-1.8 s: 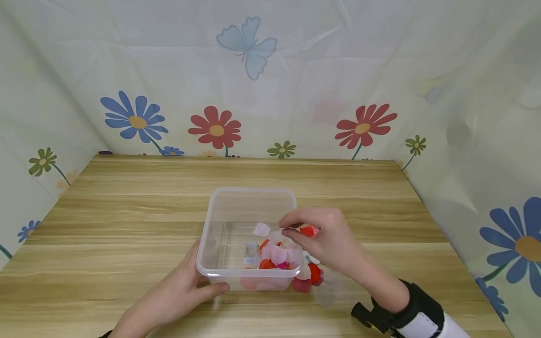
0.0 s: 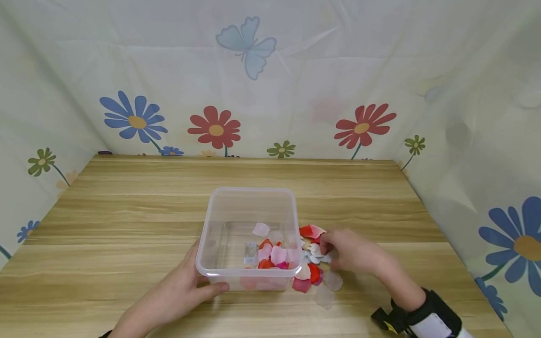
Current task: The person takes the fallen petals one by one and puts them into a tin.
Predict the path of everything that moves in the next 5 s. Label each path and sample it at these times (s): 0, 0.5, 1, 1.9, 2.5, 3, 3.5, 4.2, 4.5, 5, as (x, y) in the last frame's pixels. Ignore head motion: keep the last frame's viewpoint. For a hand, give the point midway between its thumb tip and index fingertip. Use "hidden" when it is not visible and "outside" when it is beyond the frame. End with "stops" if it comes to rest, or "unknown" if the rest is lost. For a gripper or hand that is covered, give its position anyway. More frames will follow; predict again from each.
sheer whitish petal: (333, 280) (332, 278) (336, 259) (322, 228) (295, 225) (289, 239) (292, 244) (292, 244) (292, 244) hidden
right hand: (330, 257) (335, 254) (334, 246) (323, 223) (302, 220) (294, 228) (304, 218) (324, 259) (327, 266) (326, 272)

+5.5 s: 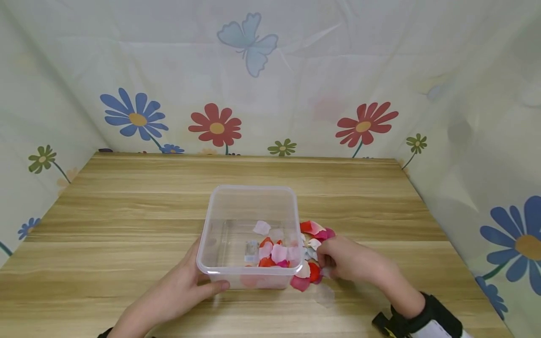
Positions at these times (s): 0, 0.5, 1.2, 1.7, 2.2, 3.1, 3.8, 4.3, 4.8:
sheer pale pink petal: (326, 271) (331, 267) (317, 227) (297, 223) (282, 235) (280, 250) stops
right hand: (327, 268) (329, 262) (321, 225) (303, 219) (288, 229) (299, 217) (309, 255) (303, 265) (303, 262)

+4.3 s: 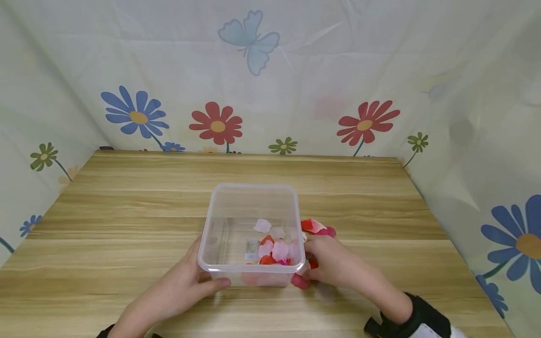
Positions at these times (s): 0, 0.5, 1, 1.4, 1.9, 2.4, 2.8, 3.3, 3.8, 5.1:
cream petal: (304, 268) (307, 263) (310, 251) (314, 239) (315, 216) (297, 219) (288, 228) (278, 233) stops
right hand: (303, 264) (304, 260) (310, 252) (317, 239) (319, 218) (303, 221) (292, 226) (299, 220) (314, 221) (310, 263)

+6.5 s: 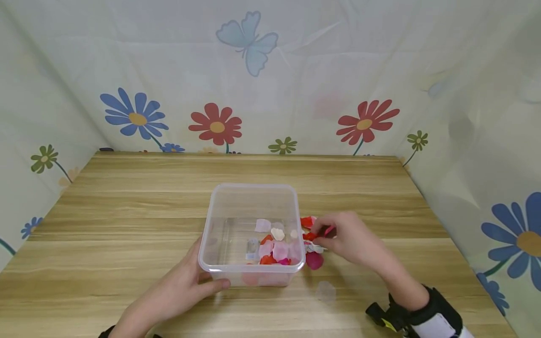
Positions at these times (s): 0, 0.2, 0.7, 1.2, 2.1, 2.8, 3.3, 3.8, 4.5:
red petal: (310, 237) (313, 232) (320, 230) (324, 229) (322, 236) (326, 235) (324, 231) (324, 225) (315, 217)
rose pink petal: (308, 246) (309, 239) (314, 240) (319, 245) (317, 250) (310, 255) hidden hidden hidden
right hand: (317, 240) (318, 235) (320, 232) (324, 233) (320, 241) (321, 242) (319, 236) (317, 227) (310, 219)

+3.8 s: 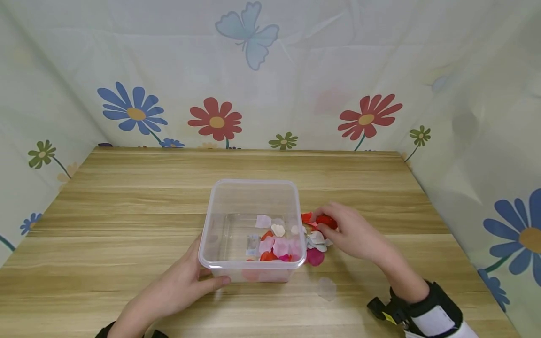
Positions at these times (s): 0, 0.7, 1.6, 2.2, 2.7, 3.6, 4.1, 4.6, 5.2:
red petal: (325, 222) (316, 214) (272, 256) stops
sheer whitish petal: (327, 288) (327, 288) (327, 288) (327, 288) (327, 288) (325, 284) (329, 268) (324, 232) (296, 227)
right hand: (318, 223) (312, 216) (292, 224) (311, 241) (322, 274) (322, 277) (327, 264) (326, 229) (303, 223)

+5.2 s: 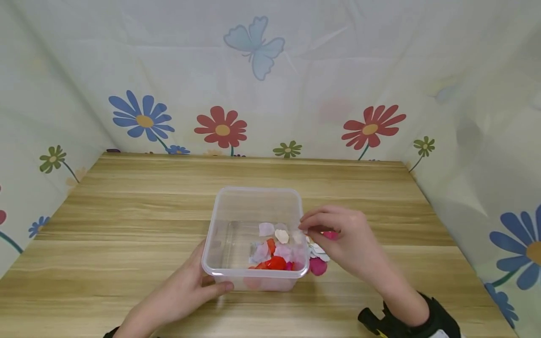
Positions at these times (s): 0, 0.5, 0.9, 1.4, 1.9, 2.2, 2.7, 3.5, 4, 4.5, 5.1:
sheer whitish petal: (299, 235) (286, 249) (283, 261) stops
rose pink petal: hidden hidden hidden hidden hidden hidden hidden hidden (313, 249) (311, 224) (291, 232)
right hand: (306, 231) (291, 237) (309, 216) (318, 236) (309, 252) (303, 254) (302, 254) (308, 254) (313, 245) (315, 219) (293, 230)

